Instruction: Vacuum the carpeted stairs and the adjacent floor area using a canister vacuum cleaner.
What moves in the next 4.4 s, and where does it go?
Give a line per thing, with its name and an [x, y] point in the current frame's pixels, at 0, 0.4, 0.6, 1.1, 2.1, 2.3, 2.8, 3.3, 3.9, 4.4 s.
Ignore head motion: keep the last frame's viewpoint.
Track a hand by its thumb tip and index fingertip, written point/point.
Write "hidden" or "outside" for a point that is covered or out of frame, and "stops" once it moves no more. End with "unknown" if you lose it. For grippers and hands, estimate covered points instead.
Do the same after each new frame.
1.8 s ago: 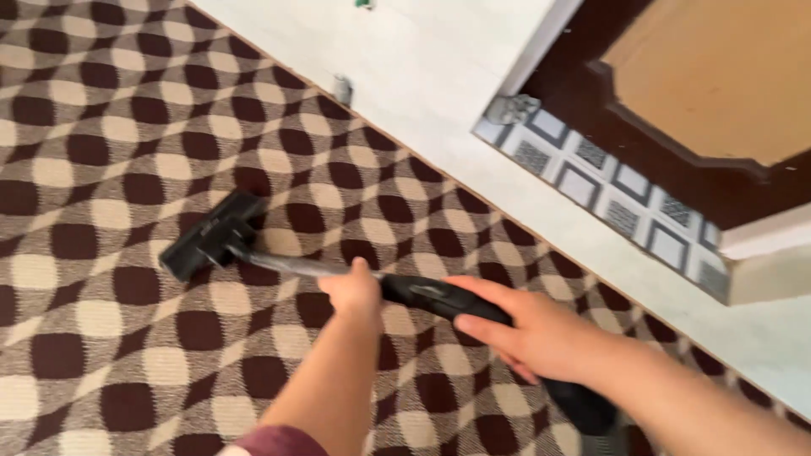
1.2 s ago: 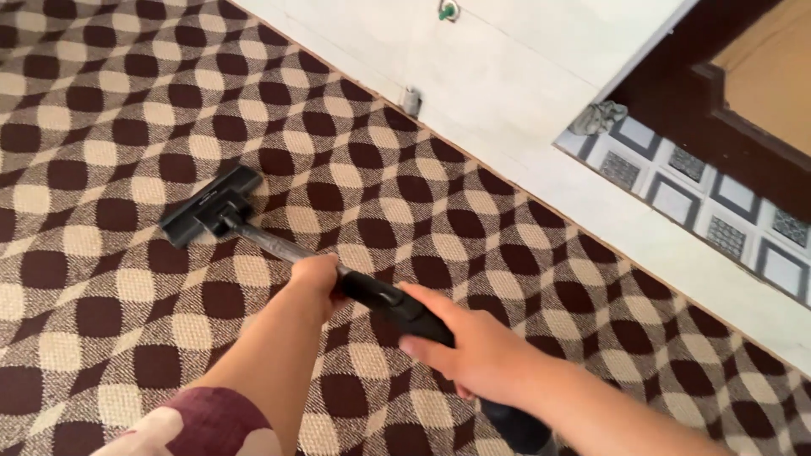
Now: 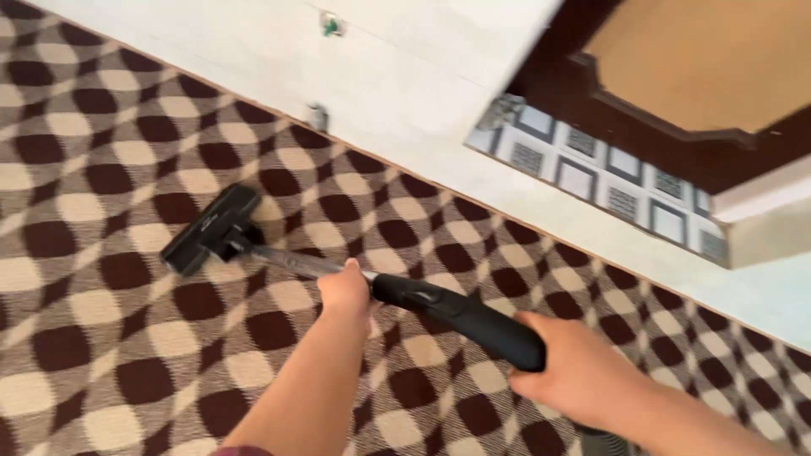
vacuum wand with black floor head, handle and hose: [370, 281] [191, 198] [145, 158] [283, 211] outside outside [32, 140] [152, 157] outside outside
left hand: [350, 263]/[341, 275] [193, 196]/[211, 207] [154, 175]/[174, 183] [219, 237]/[238, 243] outside outside outside/[31, 163] [164, 158]/[154, 167] outside outside
right hand: [508, 388]/[506, 345] [286, 283]/[301, 262] [213, 228]/[242, 201] [405, 272]/[412, 247] [65, 158]/[78, 142] outside [94, 146]/[127, 127] [189, 148]/[212, 127] outside outside

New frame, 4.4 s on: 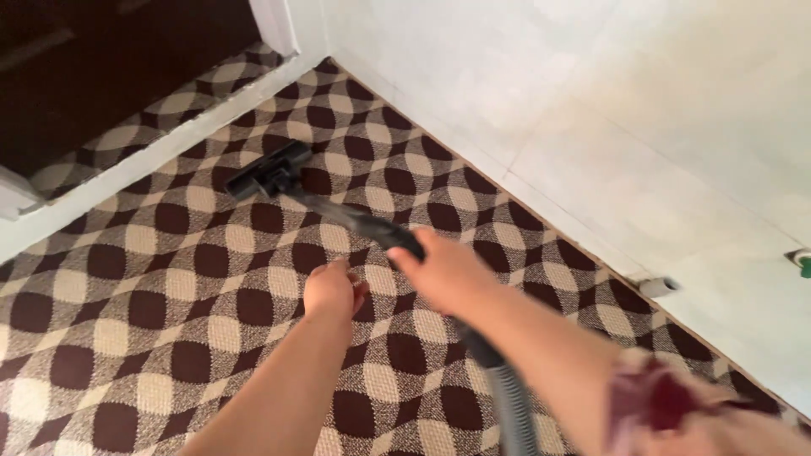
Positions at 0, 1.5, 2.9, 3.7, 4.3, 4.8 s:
vacuum wand with black floor head, handle and hose: [350, 219] [336, 168] [382, 107] [504, 272] [333, 243] [227, 209]
left hand: [341, 262]/[350, 266] [332, 169]/[327, 179] [384, 108]/[375, 125] [482, 257]/[487, 268] [311, 287]/[321, 294] [221, 291]/[232, 293]
right hand: [393, 259]/[404, 263] [375, 179]/[387, 195] [408, 112]/[421, 126] [635, 342]/[615, 303] [427, 311]/[427, 265] [304, 261]/[312, 232]

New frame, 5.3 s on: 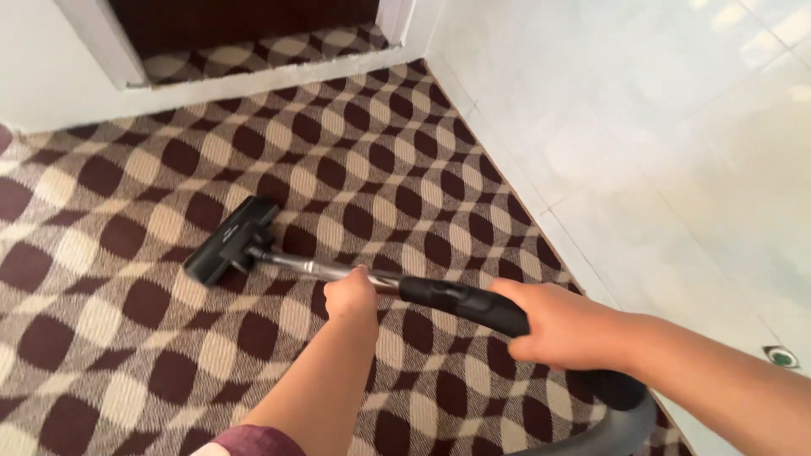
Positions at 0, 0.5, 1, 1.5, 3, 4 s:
vacuum wand with black floor head, handle and hose: [394, 285] [281, 292] outside [190, 304] outside outside
left hand: [361, 275]/[355, 289] [265, 301]/[262, 322] [55, 304]/[83, 318] [159, 325]/[175, 331] outside outside
right hand: [510, 351]/[486, 306] [396, 334]/[375, 302] [89, 272]/[82, 244] [323, 327]/[306, 305] outside outside

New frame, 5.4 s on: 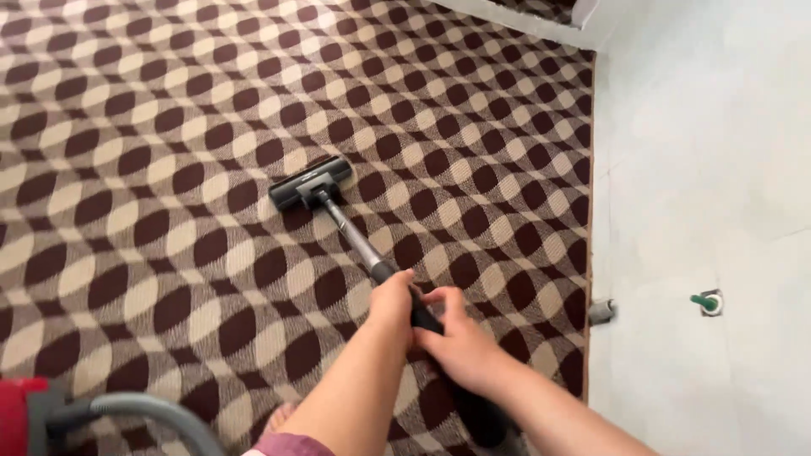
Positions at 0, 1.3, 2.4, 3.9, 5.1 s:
vacuum wand with black floor head, handle and hose: [374, 263] [338, 406] [320, 306] [90, 192] outside
left hand: [409, 270]/[414, 289] [321, 375]/[336, 388] [316, 285]/[314, 300] [60, 235]/[87, 242] outside
right hand: [417, 332]/[432, 302] outside/[396, 399] [364, 326]/[357, 287] [154, 193]/[160, 162] outside

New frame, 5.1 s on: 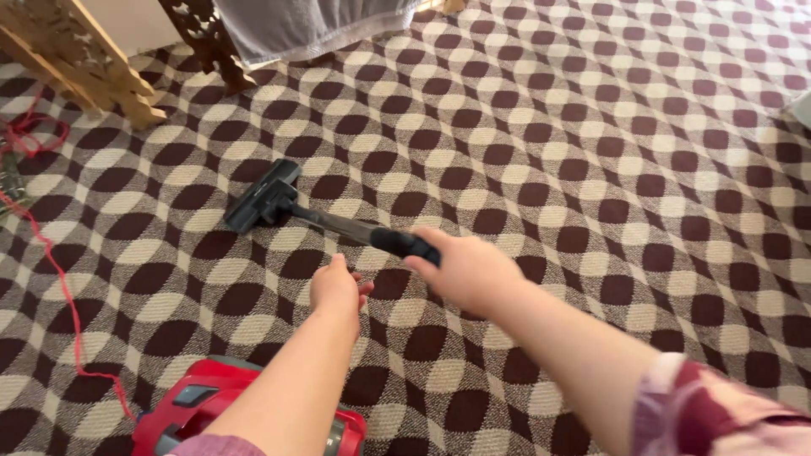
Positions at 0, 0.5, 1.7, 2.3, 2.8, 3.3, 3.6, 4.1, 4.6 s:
vacuum wand with black floor head, handle and hose: [367, 234] [560, 309] [453, 124] [433, 91] [592, 172] [525, 131] [384, 37] [364, 56] [554, 146]
left hand: [335, 256]/[349, 264] [523, 280]/[516, 282] [410, 166]/[405, 173] [402, 126]/[398, 138] [529, 157]/[528, 173] [486, 146]/[479, 152] [369, 102]/[372, 113] [364, 69]/[368, 80] [538, 153]/[533, 163]
right hand: [407, 262]/[416, 237] [664, 361]/[664, 325] [486, 150]/[502, 155] [469, 107]/[481, 110] [678, 169]/[679, 158] [590, 111]/[597, 107] [410, 50]/[430, 64] [391, 43]/[411, 55] [614, 149]/[641, 160]

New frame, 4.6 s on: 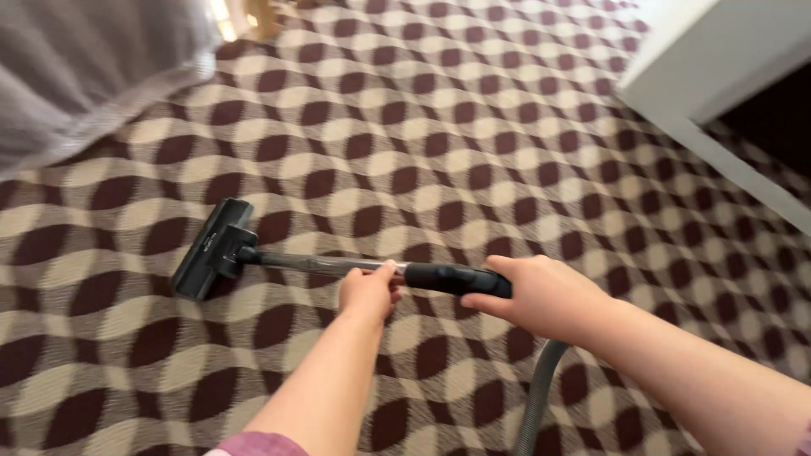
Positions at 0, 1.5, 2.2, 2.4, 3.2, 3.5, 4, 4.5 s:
vacuum wand with black floor head, handle and hose: [402, 272] [324, 118] [503, 223] [595, 286] [422, 265] [403, 281] [624, 403] outside
left hand: [390, 263]/[388, 272] [329, 154]/[337, 156] [484, 215]/[478, 225] [570, 266]/[524, 265] [397, 257]/[381, 265] [384, 267]/[383, 269] [600, 376]/[589, 380] outside
right hand: [465, 305]/[498, 297] [348, 153]/[379, 161] [588, 254]/[572, 223] [730, 354]/[685, 290] [504, 313]/[495, 274] [465, 330]/[476, 312] outside outside

